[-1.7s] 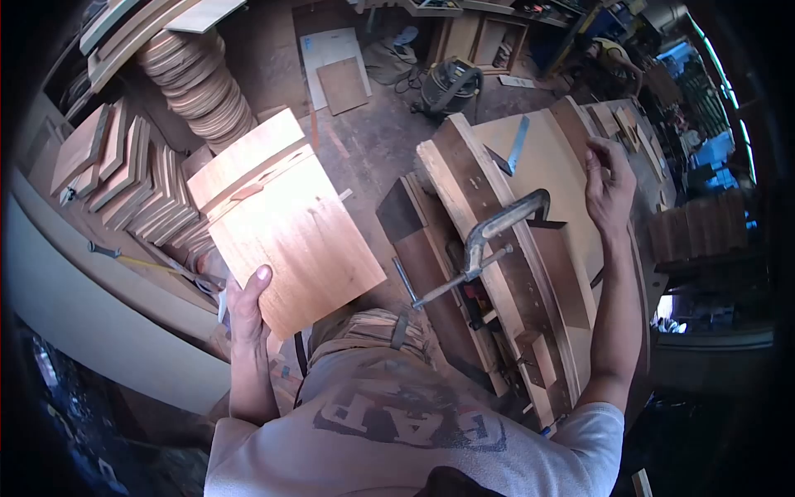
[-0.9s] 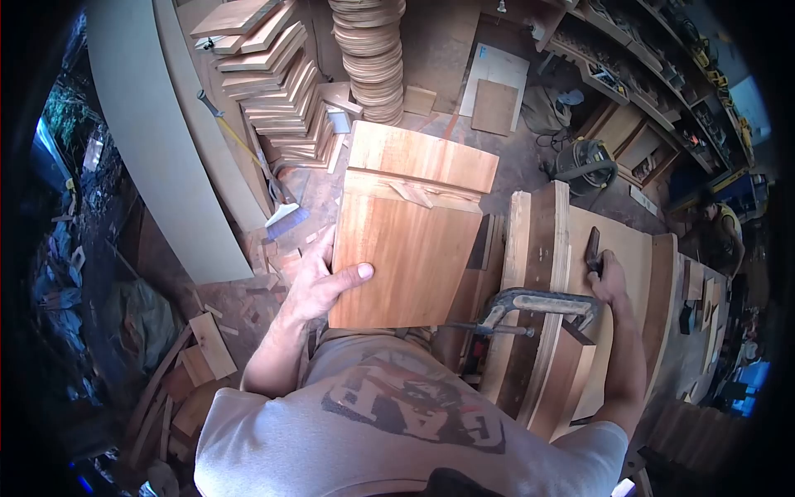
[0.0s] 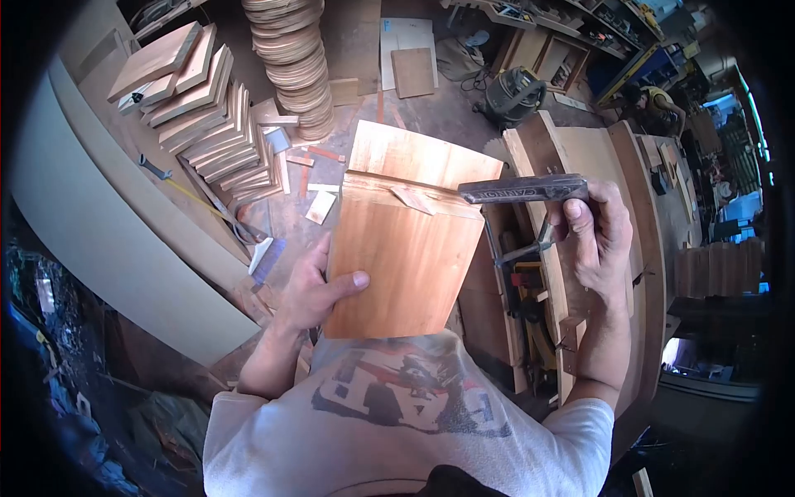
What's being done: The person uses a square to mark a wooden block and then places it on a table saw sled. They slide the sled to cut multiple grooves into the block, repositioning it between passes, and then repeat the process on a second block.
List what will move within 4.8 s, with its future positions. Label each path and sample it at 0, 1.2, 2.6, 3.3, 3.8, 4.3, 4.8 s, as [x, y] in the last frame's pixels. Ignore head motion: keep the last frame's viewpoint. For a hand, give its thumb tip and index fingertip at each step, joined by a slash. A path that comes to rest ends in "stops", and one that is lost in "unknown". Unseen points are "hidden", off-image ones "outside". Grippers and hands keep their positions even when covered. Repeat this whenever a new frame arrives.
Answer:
reddish wooden block with a wide groove: [405, 234] [442, 286] [422, 287] [431, 278] [434, 286] [438, 291] [441, 292]
metal try square with a dark handle: [547, 190] [578, 239] [449, 266] [528, 264] [523, 301] [496, 278] [496, 307]
left hand: [366, 276]/[361, 228] [401, 315]/[400, 267] [395, 303]/[395, 270] [392, 296]/[396, 265] [393, 300]/[401, 271] [399, 306]/[404, 279] [402, 308]/[409, 279]
right hand: [566, 199]/[561, 187] [598, 258]/[599, 244] [476, 284]/[472, 266] [549, 284]/[550, 257] [542, 317]/[549, 299] [522, 308]/[520, 281] [521, 324]/[522, 302]

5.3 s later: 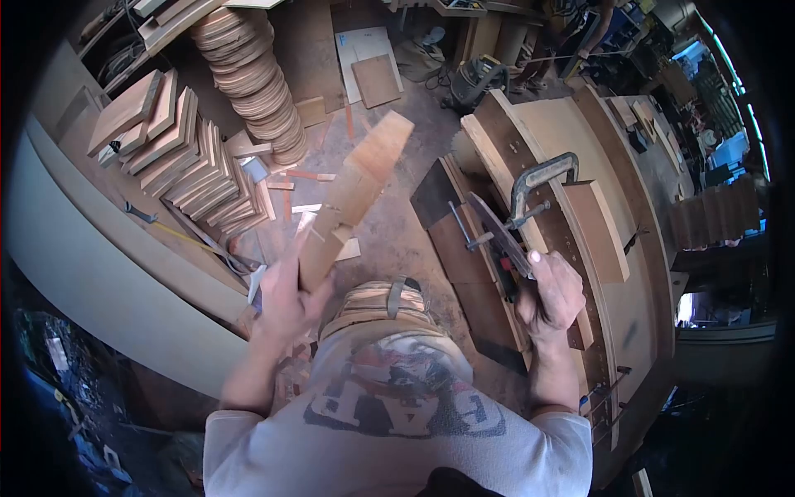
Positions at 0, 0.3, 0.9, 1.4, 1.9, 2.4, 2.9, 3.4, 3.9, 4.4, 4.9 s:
reddish wooden block with a wide groove: [353, 199] [331, 212] [381, 264] [389, 270] [406, 254] [567, 130] [664, 164] [678, 148] [664, 154] [649, 158] [640, 154]
metal try square with a dark handle: [512, 246] [467, 242] [422, 257] [421, 260] [569, 259] [568, 416] [598, 448] [590, 435] [620, 391] [617, 356] [622, 348]
left hand: [328, 264]/[309, 222] [300, 249]/[291, 212] [343, 283]/[350, 248] [358, 285]/[366, 255] [362, 281]/[361, 243] [524, 99]/[544, 110] [656, 166]/[649, 141] [661, 148]/[666, 131] [647, 149]/[656, 139] [635, 155]/[643, 144] [631, 152]/[630, 136]
right hand: [528, 263]/[528, 242] [489, 255]/[485, 230] [447, 274]/[434, 243] [442, 274]/[428, 243] [572, 285]/[593, 259] [607, 404]/[608, 392] [620, 453]/[622, 443] [611, 446]/[614, 437] [638, 398]/[640, 390] [640, 362]/[637, 354] [636, 344]/[638, 344]

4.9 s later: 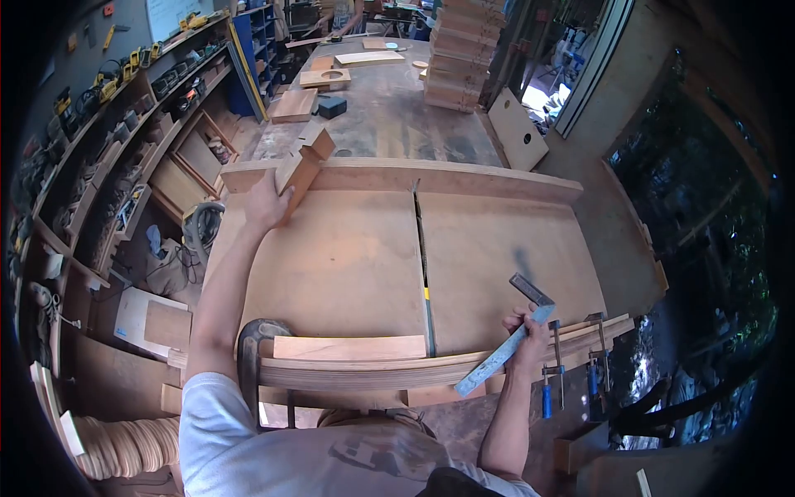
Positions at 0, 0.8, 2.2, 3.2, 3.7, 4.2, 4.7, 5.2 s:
reddish wooden block with a wide groove: [302, 169] [313, 170] [324, 176] stops
left hand: [291, 187]/[275, 174] [299, 195]/[282, 178] [307, 204]/[295, 187] [306, 205]/[296, 185] [303, 205]/[294, 184] [303, 204]/[293, 185] [303, 203]/[295, 181] [301, 201]/[290, 177]

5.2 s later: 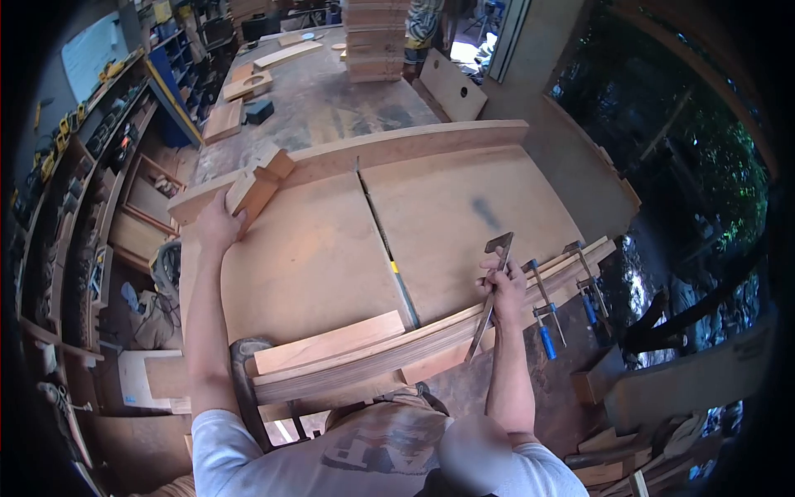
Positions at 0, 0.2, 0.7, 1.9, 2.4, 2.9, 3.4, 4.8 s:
reddish wooden block with a wide groove: [257, 184] [256, 185] [271, 143] [349, 104] [405, 102] [460, 111] [488, 110] [462, 124]
metal try square with a dark handle: [493, 288] [491, 290] [492, 292] [495, 283] [501, 286] [593, 231] [560, 214] [566, 222]
left hand: [245, 212]/[229, 192] [242, 210]/[222, 191] [254, 143]/[243, 147] [318, 92]/[317, 102] [379, 89]/[374, 98] [438, 98]/[426, 104] [475, 94]/[457, 99] [456, 481]/[445, 472]
right hand: [491, 274]/[496, 249] [492, 274]/[497, 249] [494, 273]/[498, 247] [508, 264]/[503, 245] [518, 264]/[513, 244] [587, 246]/[586, 228] [556, 220]/[557, 211] [542, 435]/[542, 424]

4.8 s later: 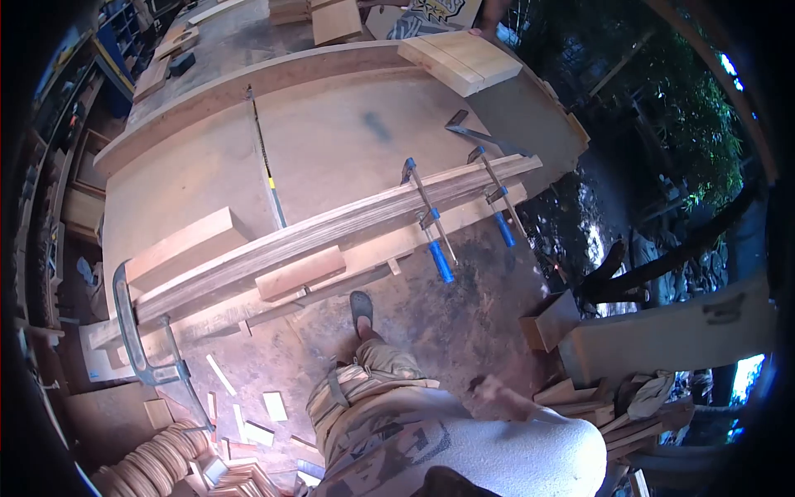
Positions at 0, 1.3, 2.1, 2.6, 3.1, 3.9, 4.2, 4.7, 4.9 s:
left hand: [335, 429]/[327, 417] [425, 485]/[406, 479] [399, 447]/[383, 438] [377, 441]/[365, 432] [364, 453]/[353, 443] [366, 466]/[357, 456] [362, 460]/[354, 451] [361, 465]/[354, 456] [361, 473]/[355, 464]
right hand: [473, 385]/[474, 371] [473, 378]/[465, 369] [475, 294]/[462, 278] [491, 70]/[474, 45] [458, 27]/[445, 7] [445, 237]/[432, 217] [452, 295]/[440, 280] [461, 385]/[454, 378] [472, 418]/[466, 413]

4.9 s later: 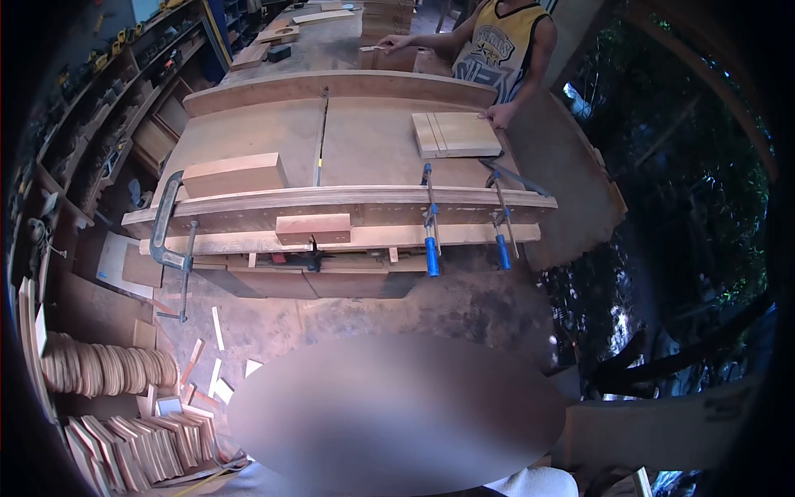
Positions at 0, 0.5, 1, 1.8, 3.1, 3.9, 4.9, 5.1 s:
pale wooden block with two thin saw cuts: [456, 134] [456, 134] [447, 129] [349, 123] [340, 141] stops
left hand: [289, 436]/[289, 426] [238, 314]/[235, 300] [225, 234]/[218, 213] [238, 111]/[238, 113] [296, 150]/[304, 156] [295, 149]/[296, 157] [261, 140]/[262, 126] [261, 261]/[267, 259]
right hand: [422, 437]/[419, 432] [468, 267]/[471, 251] [466, 147]/[452, 126] [367, 110]/[351, 108] [372, 155]/[363, 143] [370, 140]/[364, 133] [380, 175]/[358, 153] [382, 175]/[360, 152]

